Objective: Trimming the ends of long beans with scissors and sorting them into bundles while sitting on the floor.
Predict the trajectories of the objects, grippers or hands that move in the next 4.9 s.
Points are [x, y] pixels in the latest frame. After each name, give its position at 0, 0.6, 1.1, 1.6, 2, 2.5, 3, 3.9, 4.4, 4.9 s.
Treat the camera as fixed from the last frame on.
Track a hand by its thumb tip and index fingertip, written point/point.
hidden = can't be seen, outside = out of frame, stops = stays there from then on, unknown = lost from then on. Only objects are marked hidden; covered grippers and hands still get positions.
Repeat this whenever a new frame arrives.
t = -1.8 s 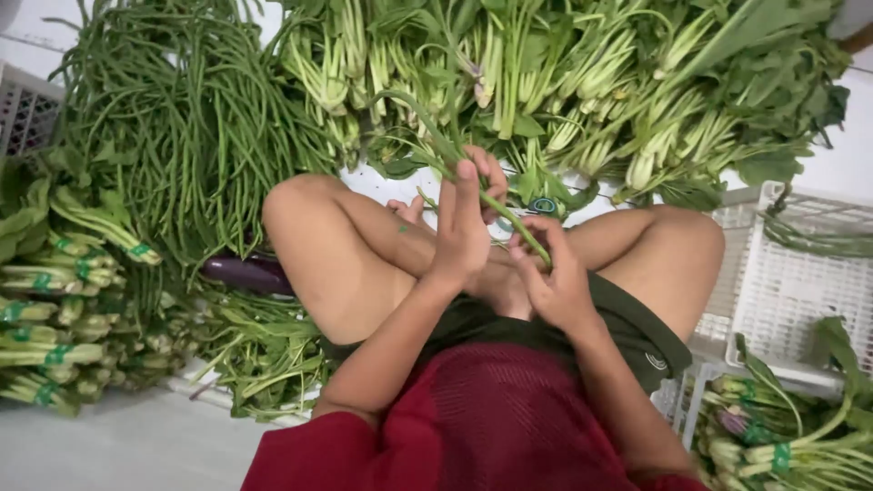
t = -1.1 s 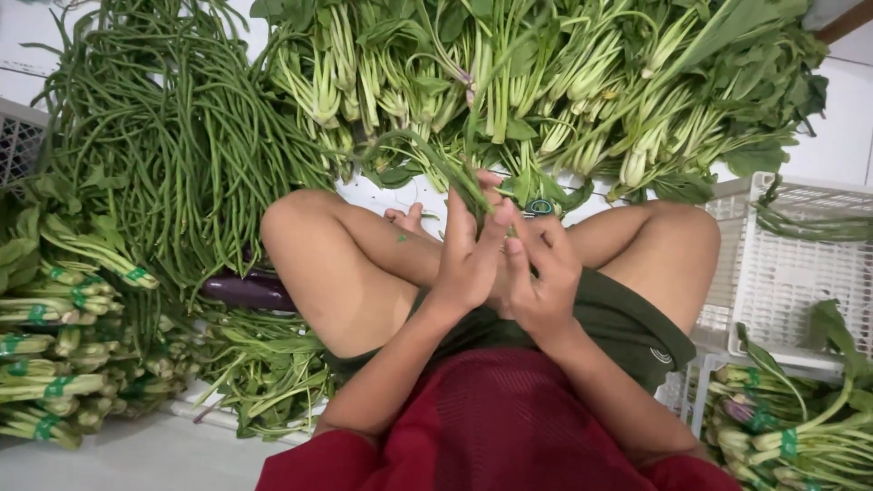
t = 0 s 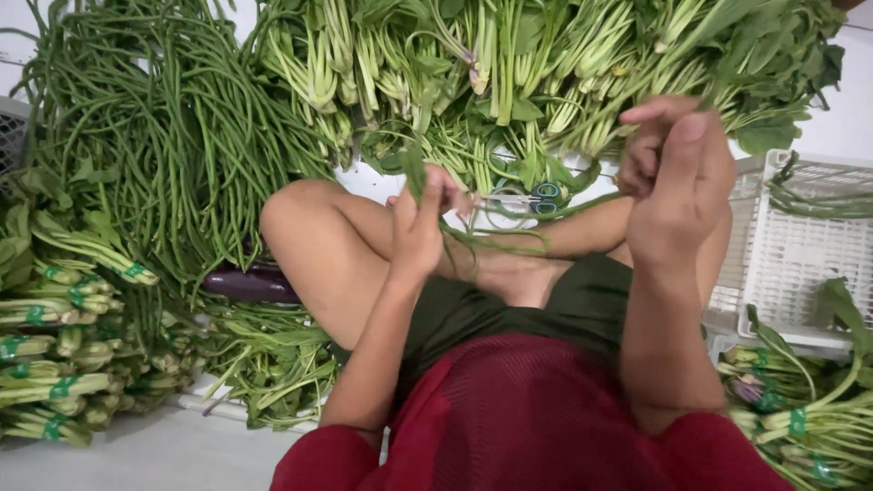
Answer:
bunch of long beans: [457, 229] [458, 198] [456, 225] [492, 271] [488, 253] [502, 232] [484, 218] [433, 201] [471, 235] [476, 207]
left hand: [432, 177]/[453, 186] [467, 201]/[468, 168] [449, 192]/[465, 221] [470, 233]/[469, 262] [410, 173]/[433, 190] [391, 140]/[419, 161] [431, 181]/[490, 185] [205, 129]/[261, 150] [351, 140]/[396, 177] [293, 135]/[338, 145]
right hand: [697, 120]/[637, 117] [472, 214]/[469, 203] [504, 213]/[476, 216] [582, 44]/[537, 43] [570, 140]/[544, 156] [631, 202]/[597, 215] [525, 237]/[508, 244] [563, 229]/[570, 230] [463, 256]/[468, 256] [552, 241]/[557, 213]

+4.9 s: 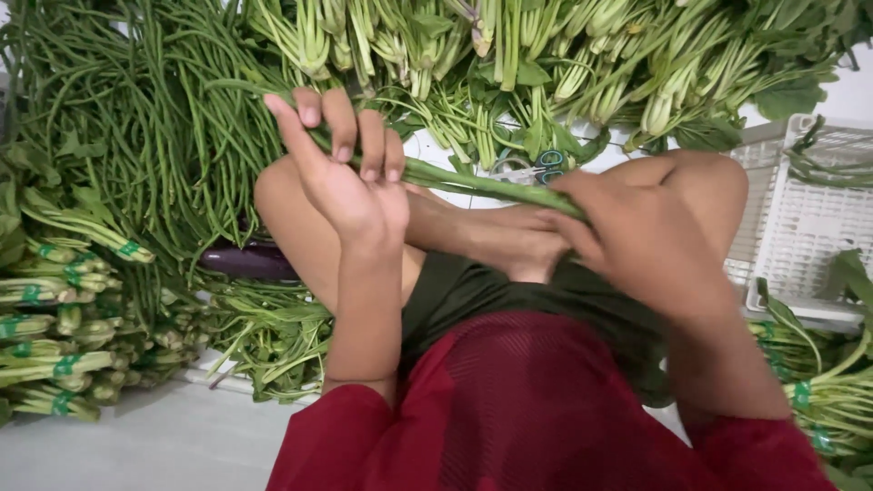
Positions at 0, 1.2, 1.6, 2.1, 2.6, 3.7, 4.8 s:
bunch of long beans: [471, 183] [496, 169] [483, 230] [488, 226] [488, 229] [480, 233] [486, 227]
green tape roll: [511, 173] [511, 173] [511, 173] [511, 173] [511, 173] [514, 176] [472, 152]
left hand: [266, 112]/[317, 121] [353, 89]/[382, 109] [379, 126]/[389, 158] [365, 131]/[382, 152] [372, 132]/[388, 153] [367, 125]/[377, 153] [443, 157]/[448, 129]
right hand: [555, 216]/[561, 186] [595, 208]/[606, 197] [513, 264]/[523, 240] [566, 158]/[570, 154] [553, 188]/[569, 181] [516, 169]/[521, 161] [503, 162]/[504, 129]

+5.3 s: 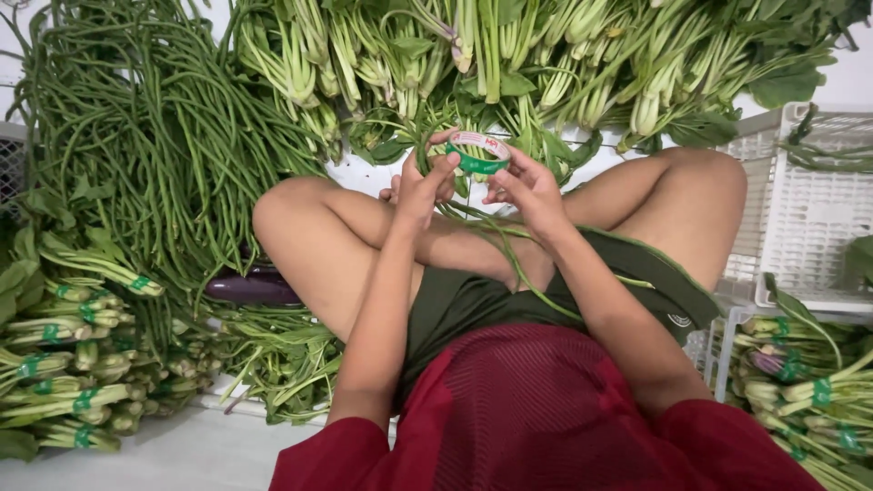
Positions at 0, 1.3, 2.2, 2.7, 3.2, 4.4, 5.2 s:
green tape roll: [477, 153] [489, 186] [480, 188] [479, 189] [481, 187] [509, 174] [495, 178]
left hand: [455, 155]/[452, 131] [480, 171]/[473, 170] [475, 162]/[466, 172] [473, 166]/[472, 164] [472, 165]/[472, 168] [444, 145]/[464, 150] [469, 169]/[472, 140]
right hand: [501, 173]/[498, 143] [486, 190]/[496, 176] [492, 184]/[495, 176] [506, 180]/[498, 174] [505, 170]/[505, 165] [536, 157]/[531, 157] [495, 160]/[499, 159]

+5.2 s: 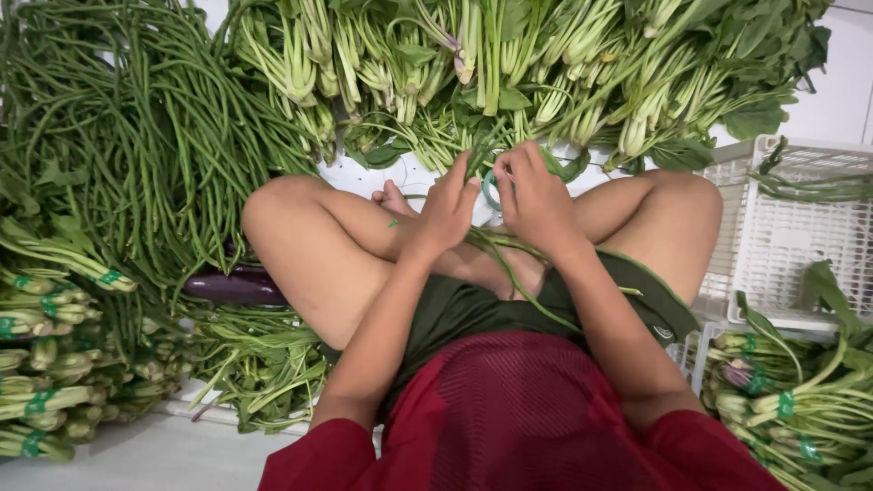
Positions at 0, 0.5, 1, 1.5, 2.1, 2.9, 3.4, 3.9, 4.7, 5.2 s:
bunch of long beans: [488, 240] [493, 243] [496, 244] [496, 241] [497, 243] [503, 244] [502, 243] [498, 243] [501, 245] [520, 227]
green tape roll: [496, 190] [494, 173] [510, 190] [505, 194] [495, 194] [509, 173] [514, 153] [512, 176] [483, 180] [518, 165]
left hand: [470, 180]/[474, 152] [492, 183]/[498, 158] [487, 172]/[498, 183] [476, 162]/[484, 174] [473, 163]/[474, 185] [492, 204]/[483, 216] [496, 200]/[493, 209] [477, 180]/[492, 167] [468, 161]/[457, 150] [478, 156]/[475, 165]
right hand: [498, 171]/[501, 171] [501, 165]/[503, 162] [495, 165]/[518, 153] [498, 206]/[503, 214] [489, 213]/[485, 215] [545, 181]/[490, 154] [509, 165]/[513, 172] [512, 210]/[516, 199] [546, 175]/[537, 169] [532, 193]/[517, 190]

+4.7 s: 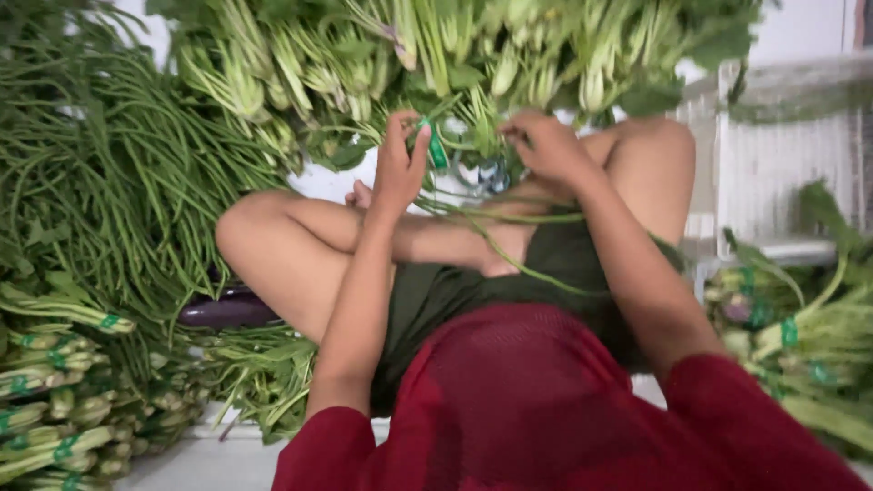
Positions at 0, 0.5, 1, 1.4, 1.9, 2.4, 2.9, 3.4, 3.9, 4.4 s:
bunch of long beans: [467, 215] [486, 197] [479, 205] [487, 209] [493, 214] stops
green tape roll: [435, 147] [438, 158] [447, 156] [459, 147] [484, 157] [479, 145] [480, 150] [484, 168] [445, 161] [445, 161]
scissors with teal and black handles: [494, 175] [495, 164] [500, 159] [564, 157] [544, 146] [550, 142] [543, 142] [538, 146] [535, 150] [519, 124]
left hand: [429, 128]/[419, 117] [441, 123]/[439, 133] [451, 143]/[438, 132] [471, 154]/[451, 123] [490, 175]/[475, 139] [497, 171]/[477, 132] [497, 174]/[479, 135] [499, 183]/[485, 149] [466, 138]/[468, 147] [432, 135]/[443, 137]
right hand: [515, 143]/[506, 136] [503, 162]/[488, 159] [516, 161]/[495, 149] [577, 176]/[575, 146] [570, 164]/[558, 135] [579, 164]/[570, 128] [573, 163]/[563, 132] [568, 164]/[555, 135] [551, 166]/[555, 151] [487, 230]/[486, 271]

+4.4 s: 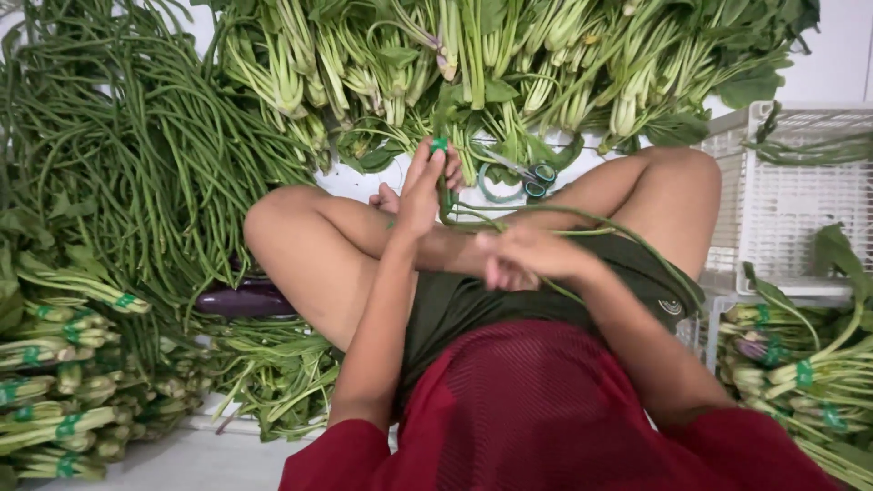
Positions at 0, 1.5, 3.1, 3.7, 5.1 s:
bunch of long beans: [494, 226] [471, 198] outside outside hidden
left hand: [439, 150]/[449, 152] [469, 249]/[469, 238] outside outside [240, 74]/[196, 51]
right hand: [492, 240]/[491, 281] [507, 107]/[489, 112] unknown

